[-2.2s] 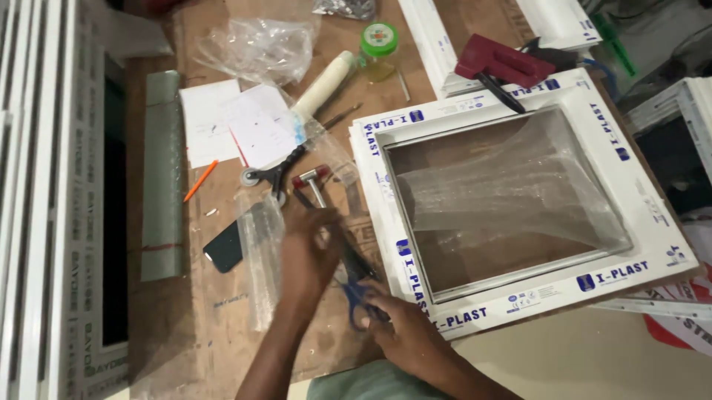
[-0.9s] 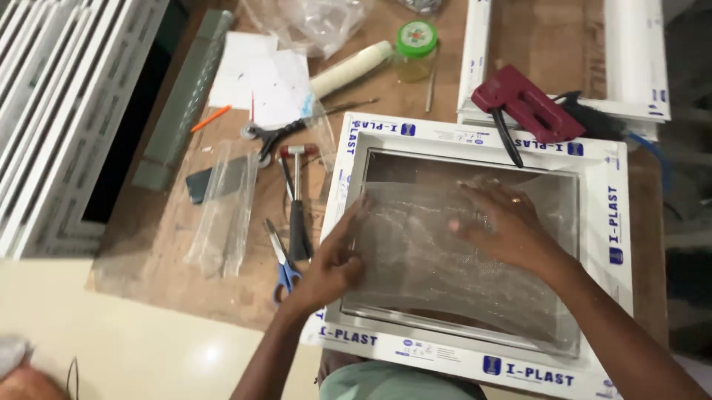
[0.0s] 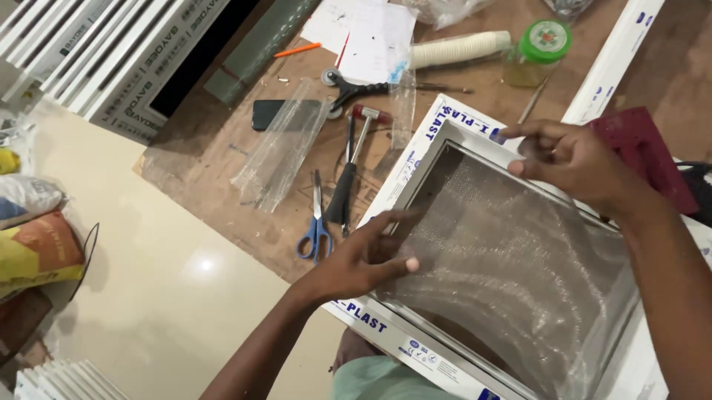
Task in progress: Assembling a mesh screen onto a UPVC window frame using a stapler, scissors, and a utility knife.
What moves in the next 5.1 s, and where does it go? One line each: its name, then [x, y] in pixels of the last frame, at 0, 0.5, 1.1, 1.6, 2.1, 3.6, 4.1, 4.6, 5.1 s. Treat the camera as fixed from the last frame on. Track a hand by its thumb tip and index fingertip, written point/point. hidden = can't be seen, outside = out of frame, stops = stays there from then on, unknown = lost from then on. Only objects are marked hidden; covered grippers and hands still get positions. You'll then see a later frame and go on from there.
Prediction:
gray mesh screen sheet: [506, 261] [497, 268] [509, 266] [508, 268] [508, 269] [515, 253] [516, 253] [515, 259] [517, 250]
left hand: [404, 272]/[417, 225] [381, 286]/[368, 266] [365, 278]/[374, 257] [360, 293]/[364, 267] [359, 292]/[364, 277] [444, 164]/[448, 134] [442, 165]/[438, 148] [451, 172]/[439, 141] [440, 166]/[435, 145]
right hand: [507, 173]/[499, 145] [489, 141]/[496, 126] [464, 164]/[452, 146] [435, 174]/[444, 153] [428, 183]/[439, 159] [430, 182]/[446, 141] [450, 189]/[455, 148] [461, 202]/[465, 163] [460, 181]/[454, 151]

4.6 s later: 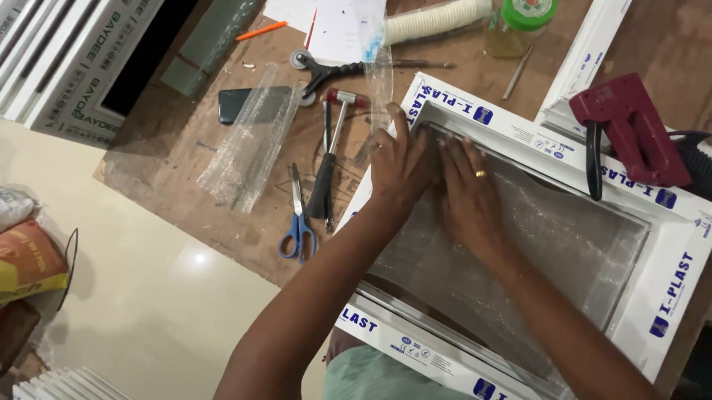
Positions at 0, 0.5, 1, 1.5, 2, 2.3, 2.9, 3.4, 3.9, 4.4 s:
gray mesh screen sheet: [501, 247] [503, 237] [500, 239] [497, 244] [497, 241] [495, 240] [488, 244] [486, 241] stops
maroon staple gun: [629, 128] [629, 128] [629, 128] [629, 128] [616, 114] [477, 161] [454, 153] [451, 153] [446, 150] [445, 151]
left hand: [431, 156]/[417, 123] [420, 151]/[414, 128] [425, 152]/[417, 120] [411, 160]/[407, 132] [412, 156]/[404, 127] [411, 164]/[401, 139] [409, 168]/[406, 147] [414, 160]/[399, 141] [416, 162]/[400, 143] [417, 165]/[403, 135]
right hand: [443, 189]/[445, 146] [442, 166]/[434, 133] [436, 161]/[432, 133] [495, 159]/[507, 132] [586, 140]/[631, 115] [500, 139]/[496, 129] [460, 137]/[465, 134] [456, 139]/[460, 136] [451, 132]/[454, 133] [449, 130]/[452, 135]

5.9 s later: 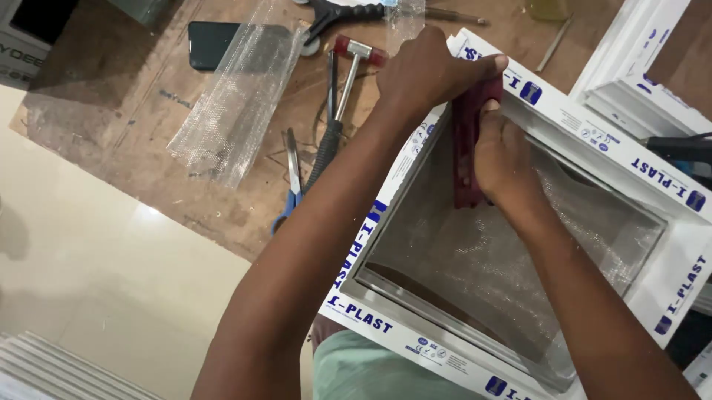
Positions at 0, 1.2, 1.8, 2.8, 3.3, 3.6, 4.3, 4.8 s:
gray mesh screen sheet: [512, 239] [526, 249] [523, 229] [527, 258] [526, 258] [525, 254] [523, 260] [516, 250]
maroon staple gun: [472, 139] [618, 137] [653, 149] [630, 165] stops
left hand: [502, 68]/[446, 56] [447, 273]/[451, 235] [430, 231]/[441, 237] [400, 319]/[358, 303] [393, 319]/[344, 285] [393, 318]/[348, 288] [392, 316]/[350, 284] [391, 319]/[351, 294]
right hand: [492, 102]/[471, 123] [680, 117]/[612, 127] [617, 192]/[665, 164] [419, 293]/[400, 262] [394, 280]/[381, 253] [372, 256]/[351, 246] [326, 276]/[328, 272] [308, 279]/[265, 265]

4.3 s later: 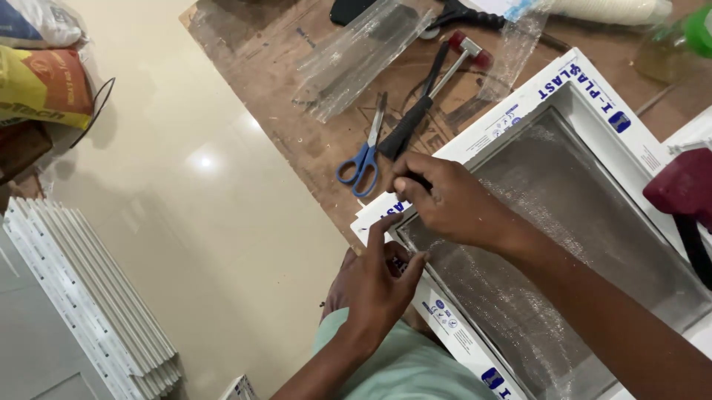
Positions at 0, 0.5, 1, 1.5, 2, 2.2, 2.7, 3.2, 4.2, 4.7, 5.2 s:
gray mesh screen sheet: [556, 250] [545, 247] [539, 245] [550, 242] [560, 244] [552, 243] [554, 243] [552, 244] [552, 252] [545, 253] [545, 260]
maroon staple gun: [690, 187] [690, 187] [690, 187] [690, 187] [690, 187] [690, 187] [690, 187] [690, 187] [690, 187] [690, 187] [567, 205]
left hand: [425, 257]/[397, 218] [423, 259]/[394, 228] [416, 257]/[389, 232] [403, 272]/[391, 242] [420, 288]/[396, 220] [413, 296]/[381, 229] [409, 297]/[394, 219] [394, 224]/[373, 186] [387, 222]/[376, 185] [382, 219]/[378, 180] [381, 221]/[374, 177]
right hand: [396, 183]/[395, 185] [394, 162]/[372, 132] [432, 252]/[413, 226] [424, 254]/[405, 227] [419, 256]/[408, 232] [423, 250]/[408, 231] [419, 251]/[407, 227] [416, 256]/[406, 225] [418, 250]/[407, 230] unknown

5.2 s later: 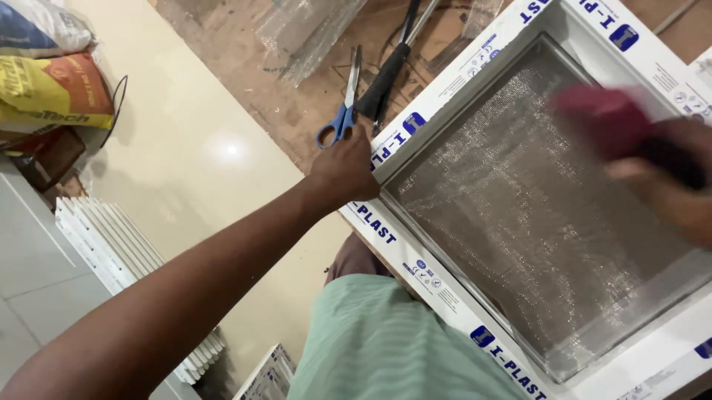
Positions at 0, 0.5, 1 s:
maroon staple gun: [536, 142] [391, 181] [383, 188]

